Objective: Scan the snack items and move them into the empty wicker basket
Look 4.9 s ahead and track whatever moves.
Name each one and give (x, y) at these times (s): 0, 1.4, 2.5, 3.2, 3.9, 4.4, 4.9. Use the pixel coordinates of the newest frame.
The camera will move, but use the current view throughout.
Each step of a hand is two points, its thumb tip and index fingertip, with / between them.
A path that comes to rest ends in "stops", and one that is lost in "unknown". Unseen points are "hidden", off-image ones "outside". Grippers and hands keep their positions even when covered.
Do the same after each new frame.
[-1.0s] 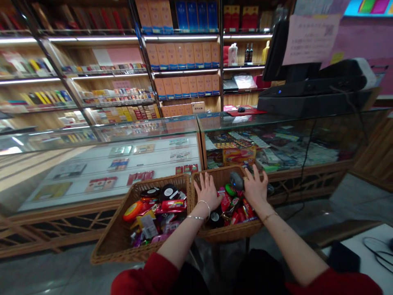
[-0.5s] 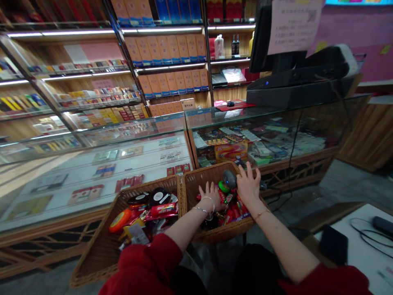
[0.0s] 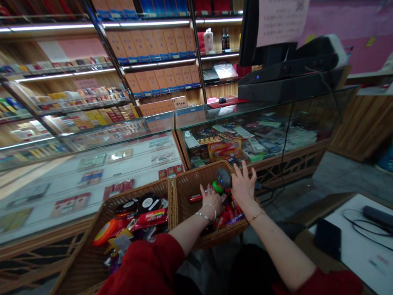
gray handheld barcode scanner: (225, 178) (226, 177) (221, 180) (210, 184) stops
long green candy pack: hidden (205, 207) (191, 181) (188, 181) stops
left hand: (227, 206)/(219, 196) (216, 198)/(222, 206) (184, 189)/(184, 178) (181, 189)/(181, 180) stops
right hand: (235, 181)/(231, 176) (236, 183)/(232, 175) (230, 184)/(226, 179) (222, 185)/(215, 181) stops

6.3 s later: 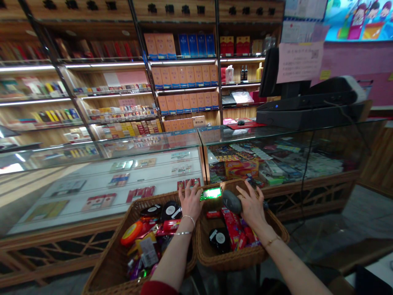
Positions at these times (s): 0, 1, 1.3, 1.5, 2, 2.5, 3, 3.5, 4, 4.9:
gray handheld barcode scanner: (232, 200) (232, 199) (232, 200) (232, 199) (231, 196) (223, 197) (213, 201) (207, 206) (209, 206) (219, 202)
long green candy pack: (210, 193) (210, 193) (209, 192) (210, 192) (209, 189) (200, 193) (186, 199) (168, 204) (154, 219) (160, 214)
left hand: (202, 200)/(204, 191) (202, 200)/(203, 192) (202, 200)/(203, 191) (202, 199)/(203, 191) (202, 198)/(201, 189) (195, 202)/(193, 193) (180, 209)/(179, 198) (161, 214)/(159, 206) (153, 219)/(137, 208) (175, 208)/(157, 195)
right hand: (243, 203)/(236, 200) (243, 202)/(236, 198) (244, 202)/(236, 198) (245, 202)/(236, 197) (241, 198)/(235, 194) (233, 200)/(228, 195) (224, 203)/(217, 198) (218, 207)/(211, 202) (221, 207)/(214, 203) (229, 204)/(224, 199)

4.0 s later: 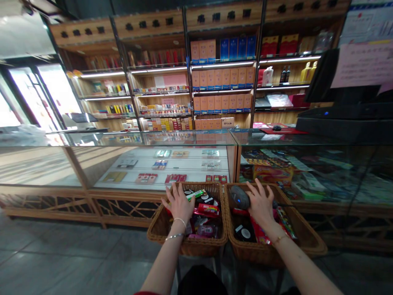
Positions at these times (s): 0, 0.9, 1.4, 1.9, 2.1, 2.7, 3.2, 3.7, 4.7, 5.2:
gray handheld barcode scanner: (240, 197) (249, 195) (261, 196) (270, 199) (269, 201) (271, 201) (271, 200) (272, 200) (258, 199) (258, 199)
black snack pack with round white label: (244, 233) (244, 233) (244, 233) (244, 233) (244, 233) (244, 233) (247, 233) (248, 210) (238, 190) (238, 190)
left hand: (192, 195)/(181, 183) (210, 191)/(196, 177) (230, 193)/(218, 176) (248, 204)/(237, 182) (246, 216)/(243, 192) (251, 236)/(248, 227) (250, 238)/(247, 227) (243, 214)/(246, 201) (235, 196)/(234, 183) (235, 197)/(234, 183)
right hand: (251, 200)/(245, 195) (260, 199)/(254, 194) (273, 200)/(266, 195) (281, 201)/(275, 197) (280, 202)/(273, 199) (282, 202)/(275, 200) (284, 203)/(276, 199) (284, 203)/(276, 198) (270, 202)/(261, 198) (269, 203)/(261, 199)

